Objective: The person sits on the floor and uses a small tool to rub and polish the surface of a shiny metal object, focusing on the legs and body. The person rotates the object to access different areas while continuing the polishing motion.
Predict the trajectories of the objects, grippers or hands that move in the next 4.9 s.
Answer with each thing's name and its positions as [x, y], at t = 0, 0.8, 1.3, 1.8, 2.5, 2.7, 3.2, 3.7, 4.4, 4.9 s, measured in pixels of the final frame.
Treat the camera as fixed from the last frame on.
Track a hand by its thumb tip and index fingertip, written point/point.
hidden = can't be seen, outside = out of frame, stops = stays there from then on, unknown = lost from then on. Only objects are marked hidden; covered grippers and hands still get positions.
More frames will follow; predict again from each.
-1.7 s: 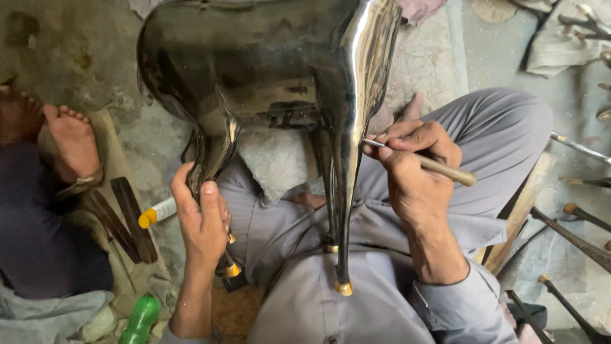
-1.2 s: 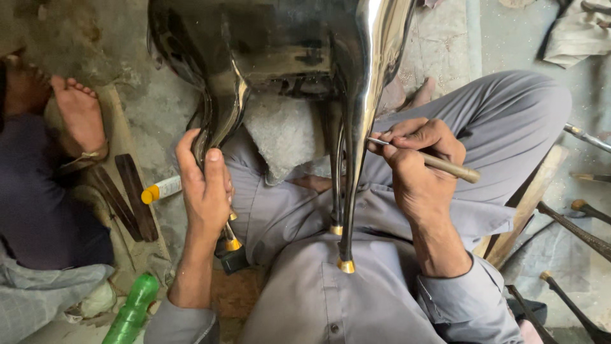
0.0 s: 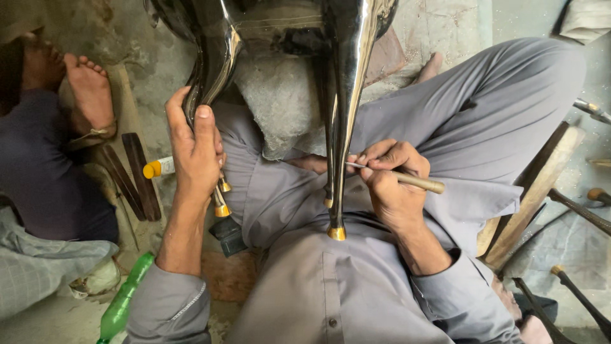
shiny metal deer statue: [272, 19] [274, 18] [275, 23] [261, 17] [258, 17] [259, 17] [257, 16] [259, 17] stops
small metal-tipped hand tool: [396, 176] [394, 232] [433, 176] [399, 48] [421, 64] [422, 74] [418, 112] [401, 130] [396, 181] [393, 182]
left hand: [204, 107]/[196, 89] [204, 109]/[195, 91] [210, 116]/[207, 99] [208, 118]/[204, 97] [207, 118]/[205, 98] [208, 118]/[206, 98] [208, 117]/[205, 97] [209, 118]/[206, 98] [205, 115]/[204, 94] [209, 118]/[209, 98]
right hand: [368, 168]/[376, 168] [364, 218]/[370, 220] [393, 167]/[398, 165] [358, 40]/[369, 37] [381, 55]/[392, 67] [382, 67]/[394, 80] [382, 107]/[388, 111] [367, 111]/[376, 111] [364, 159]/[375, 167] [364, 159]/[372, 161]

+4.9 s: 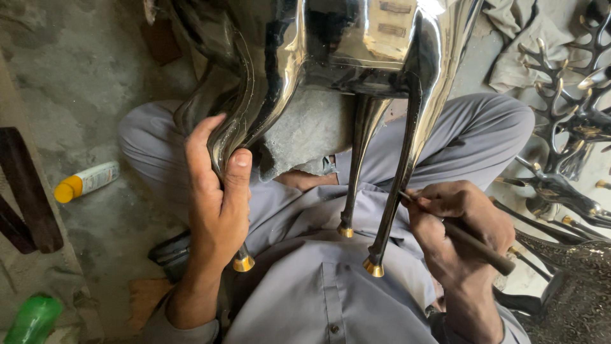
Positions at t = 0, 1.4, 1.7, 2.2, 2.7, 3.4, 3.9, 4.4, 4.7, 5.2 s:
small metal-tipped hand tool: [458, 233] [430, 282] [427, 280] [494, 140] [491, 124] [473, 149] [462, 172] [448, 196] [443, 211] [432, 227]
left hand: [242, 152]/[226, 120] [242, 149]/[220, 117] [243, 150]/[220, 119] [235, 151]/[212, 122] [235, 153]/[212, 127] [235, 154]/[213, 126] stops
right hand: [420, 206]/[431, 209] [398, 266]/[410, 269] [398, 267]/[406, 268] [466, 124]/[471, 124] [465, 105]/[471, 107] [442, 134]/[449, 138] [428, 156]/[435, 162] [415, 181]/[424, 184] [411, 196]/[419, 199] [400, 213]/[409, 216]

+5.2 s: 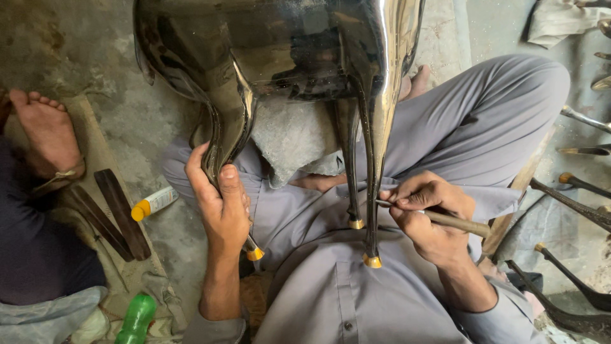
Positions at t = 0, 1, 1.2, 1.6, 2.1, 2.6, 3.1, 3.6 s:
small metal-tipped hand tool: [433, 216] [419, 51] [438, 44] [452, 51] [462, 81] [464, 120] [456, 143] [451, 162]
right hand: [398, 205]/[406, 207] [364, 72]/[377, 54] [381, 61]/[390, 52] [396, 57]/[407, 59] [413, 70]/[422, 78] [415, 111]/[424, 118] [410, 134]/[420, 129] [403, 150]/[413, 146]

